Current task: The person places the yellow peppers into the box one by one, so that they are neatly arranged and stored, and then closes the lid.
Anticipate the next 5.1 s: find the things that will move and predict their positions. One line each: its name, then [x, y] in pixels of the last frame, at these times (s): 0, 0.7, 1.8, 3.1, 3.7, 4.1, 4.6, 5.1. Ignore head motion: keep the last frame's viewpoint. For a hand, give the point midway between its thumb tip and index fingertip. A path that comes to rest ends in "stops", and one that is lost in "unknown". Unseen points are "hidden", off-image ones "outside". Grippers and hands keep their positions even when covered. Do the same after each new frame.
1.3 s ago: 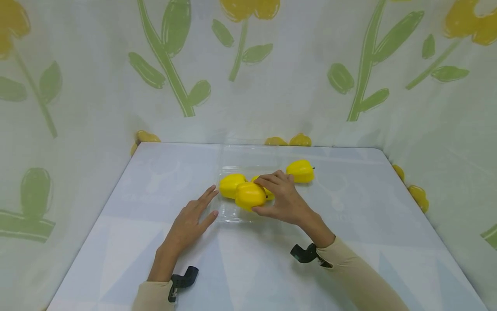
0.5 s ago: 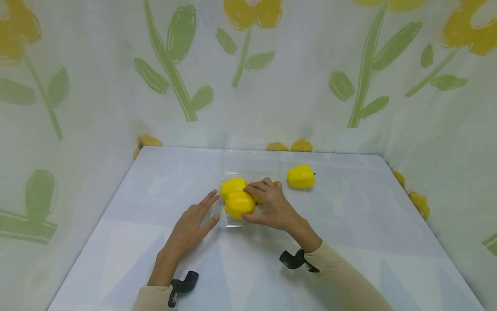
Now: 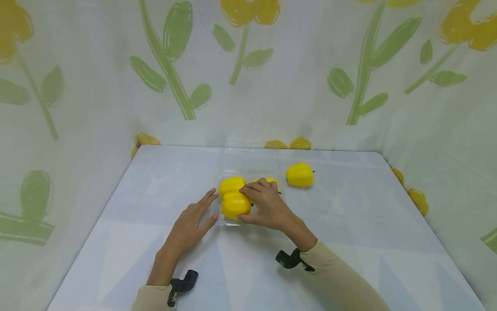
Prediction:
right hand: [237, 206] [235, 207] [240, 202] [292, 181] [302, 176] [305, 173] stops

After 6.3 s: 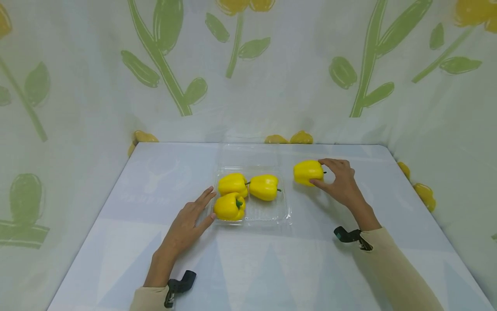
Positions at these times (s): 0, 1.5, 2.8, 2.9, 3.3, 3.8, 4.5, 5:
yellow bell pepper: [308, 173] [302, 187] [284, 195] [283, 195] [279, 196] [270, 199] [262, 205] [263, 205]
right hand: [314, 172] [309, 188] [289, 196] [288, 196] [284, 197] [276, 200] [267, 205] [267, 206]

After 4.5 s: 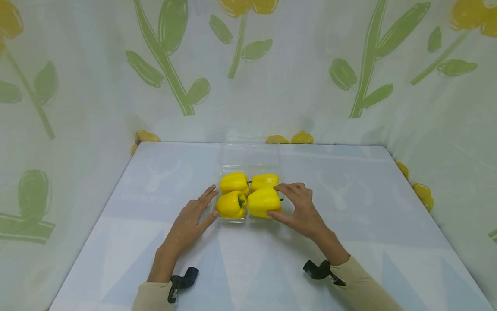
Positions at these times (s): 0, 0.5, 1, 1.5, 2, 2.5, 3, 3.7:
right hand: [269, 203] [269, 204] [268, 204] [268, 205] [266, 208] [284, 179] [291, 172] [286, 165]

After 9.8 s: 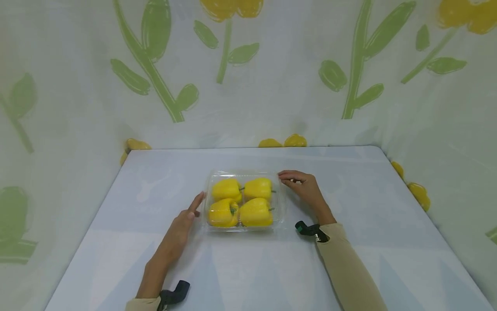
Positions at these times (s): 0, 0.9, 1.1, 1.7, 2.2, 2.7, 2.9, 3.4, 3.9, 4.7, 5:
right hand: [280, 180] [281, 181] [281, 184] [282, 194] [283, 201] [285, 205] [285, 207] [286, 211] [284, 219] [281, 229] [280, 229]

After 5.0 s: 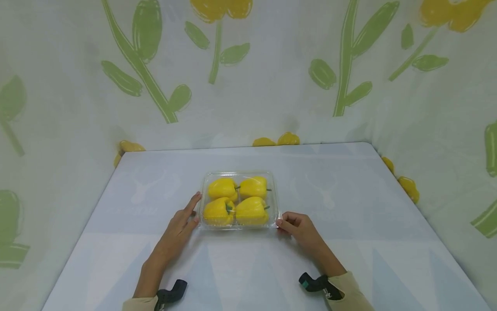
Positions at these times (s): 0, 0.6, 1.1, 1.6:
left hand: [197, 207] [197, 206] [197, 218] [198, 227]
right hand: [275, 225] [276, 209] stops

